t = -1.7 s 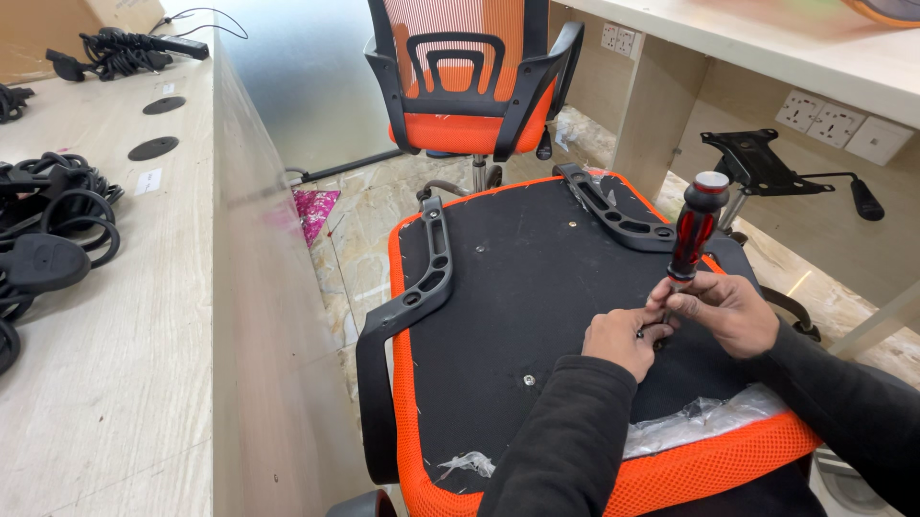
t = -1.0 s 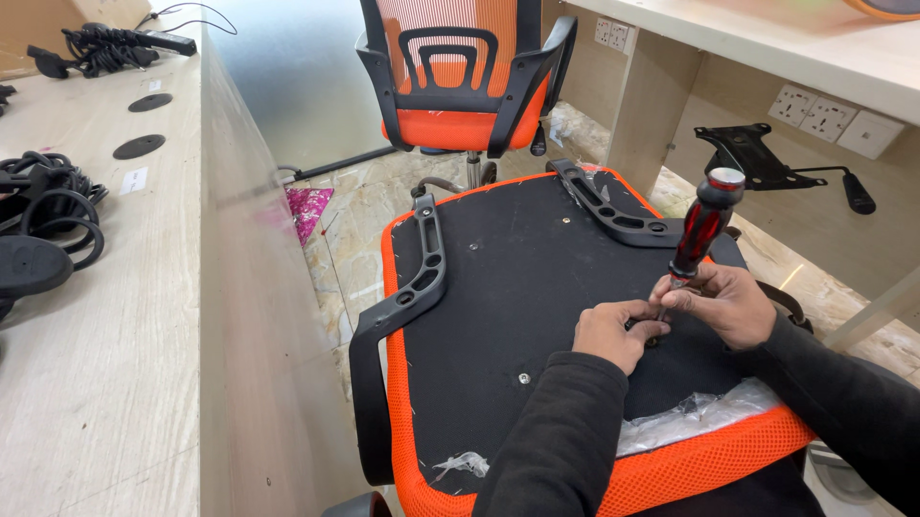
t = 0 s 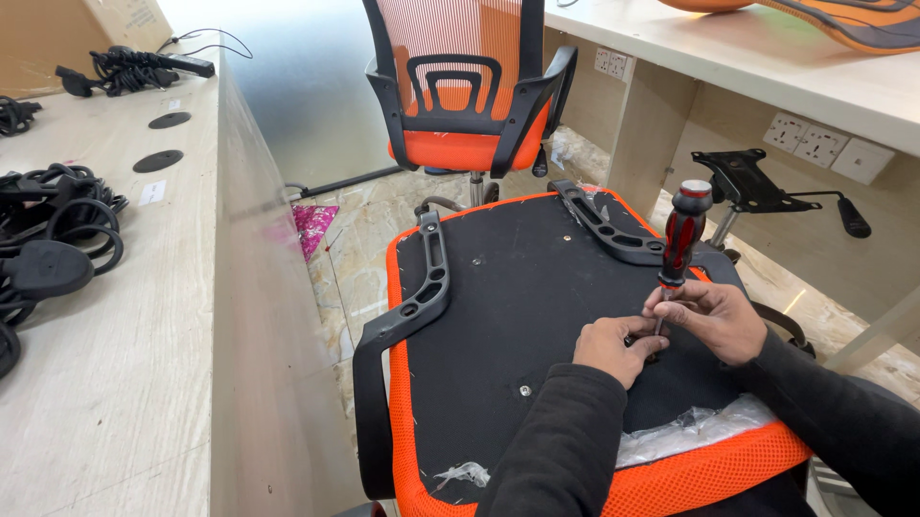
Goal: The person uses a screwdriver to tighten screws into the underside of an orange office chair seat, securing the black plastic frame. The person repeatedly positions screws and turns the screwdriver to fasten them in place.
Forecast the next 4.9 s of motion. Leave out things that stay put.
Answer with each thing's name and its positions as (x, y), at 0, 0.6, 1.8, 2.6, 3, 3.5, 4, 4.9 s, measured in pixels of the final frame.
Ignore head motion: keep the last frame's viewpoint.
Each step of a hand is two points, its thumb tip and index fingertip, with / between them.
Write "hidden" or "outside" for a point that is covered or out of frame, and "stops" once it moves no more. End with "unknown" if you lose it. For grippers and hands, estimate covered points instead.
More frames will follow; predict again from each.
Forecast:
red and black screwdriver: (677, 256) (676, 260) (668, 259) (657, 260) (658, 267) (671, 265) (670, 265) (668, 259)

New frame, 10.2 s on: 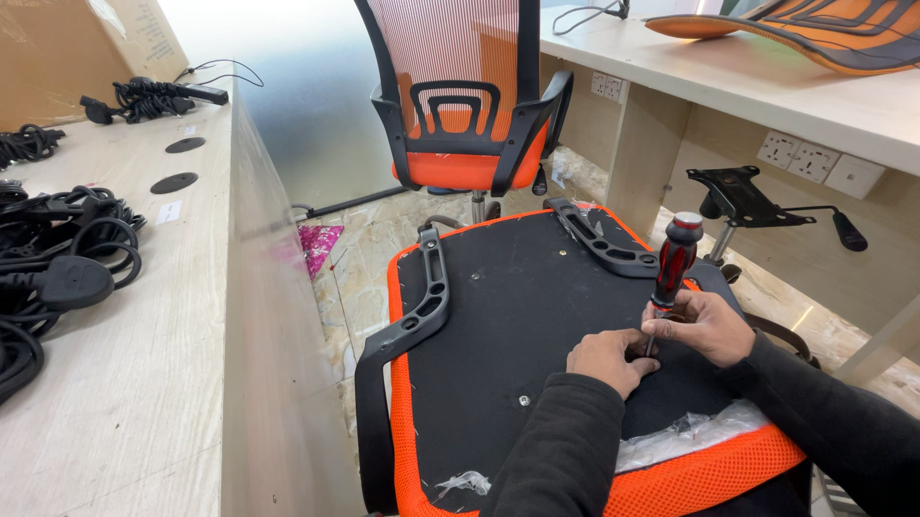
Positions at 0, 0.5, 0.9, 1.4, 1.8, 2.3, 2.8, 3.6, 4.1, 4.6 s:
red and black screwdriver: (668, 281) (662, 274) (664, 276) (662, 281) (662, 281) (654, 290) (659, 288) (652, 280) (632, 269) (554, 189)
left hand: (657, 366)/(651, 353) (657, 361)/(644, 345) (655, 363)/(645, 348) (655, 364)/(646, 351) (655, 364)/(649, 350) (652, 358)/(651, 353) (655, 359)/(653, 355) (652, 361)/(646, 351) (593, 329)/(591, 331) (507, 278)/(497, 245)
right hand: (654, 325)/(647, 316) (658, 321)/(645, 319) (656, 323)/(642, 321) (654, 326)/(645, 324) (657, 326)/(646, 319) (672, 296)/(634, 294) (669, 305)/(645, 300) (656, 312)/(637, 295) (653, 307)/(633, 295) (534, 226)/(533, 217)

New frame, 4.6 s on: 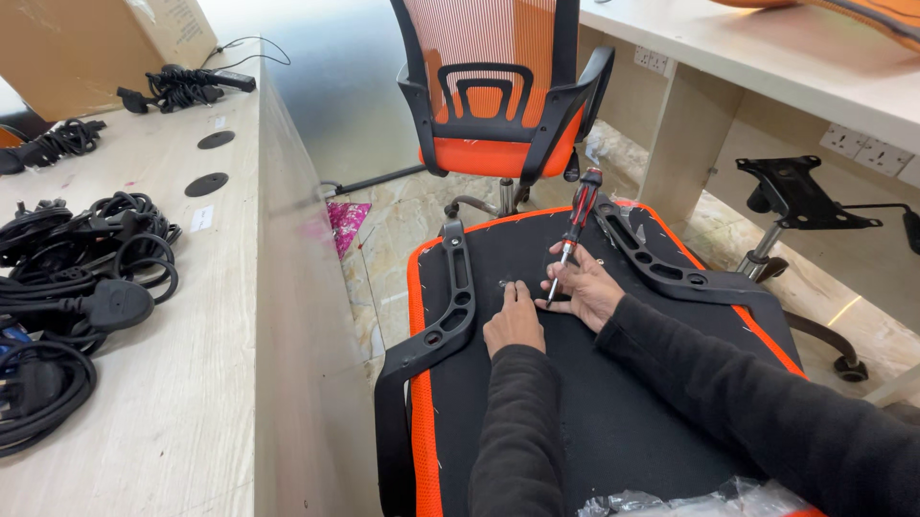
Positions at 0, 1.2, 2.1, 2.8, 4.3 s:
red and black screwdriver: (576, 230) (498, 228) (492, 239) (487, 238) (476, 243)
left hand: (526, 318)/(516, 284) (501, 288)/(486, 279) (496, 290)/(481, 283) stops
right hand: (556, 267)/(555, 257) (493, 258)/(489, 260) (490, 268)/(485, 269) (485, 249)/(478, 249) (480, 250)/(467, 253)

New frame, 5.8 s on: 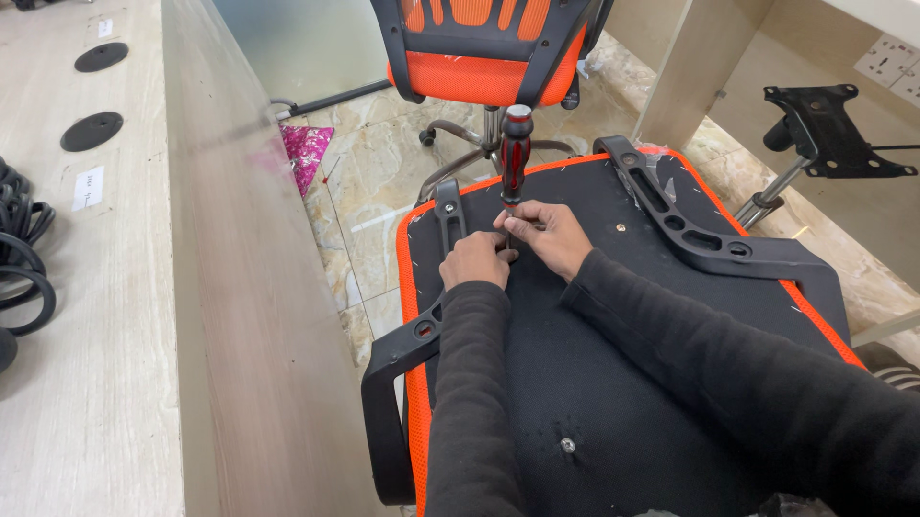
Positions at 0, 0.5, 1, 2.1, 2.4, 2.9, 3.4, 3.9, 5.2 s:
red and black screwdriver: (513, 175) (510, 179) (510, 174) (497, 187) (499, 173) (505, 168) (508, 169) (501, 171) (507, 177)
left hand: (512, 252)/(506, 243) (514, 248)/(503, 240) (515, 244)/(502, 234) (515, 239)/(503, 228) (508, 235)/(498, 226) (514, 239)/(506, 232) (516, 247)/(505, 243) (515, 250)/(504, 244) (509, 245)/(505, 235)

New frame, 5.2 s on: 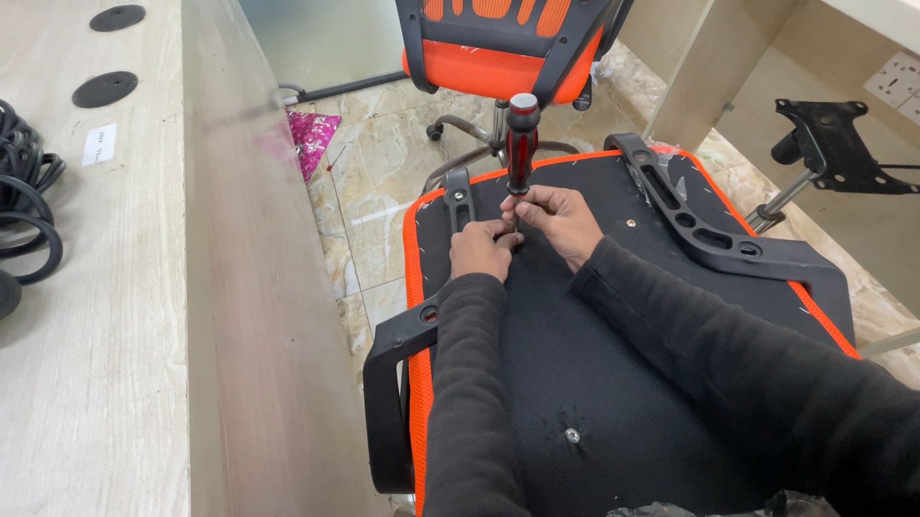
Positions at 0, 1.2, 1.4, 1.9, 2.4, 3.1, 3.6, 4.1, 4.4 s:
red and black screwdriver: (519, 167) (494, 162) (498, 165) (502, 162) (547, 129) (550, 297) (557, 302) stops
left hand: (517, 235)/(513, 224) (514, 234)/(511, 229) (517, 235)/(510, 231) (519, 233)/(512, 231) (517, 247)/(513, 236) (516, 243)/(514, 231) (520, 242)/(506, 222) (520, 265)/(507, 233) (521, 264)/(512, 250)
right hand: (518, 207)/(507, 206) (505, 210)/(498, 207) (505, 211)/(502, 209) (506, 209)/(507, 205) (540, 182)/(531, 188) (591, 274)/(574, 279) (527, 241)/(519, 228) (520, 244)/(510, 237) (518, 247)/(503, 234)

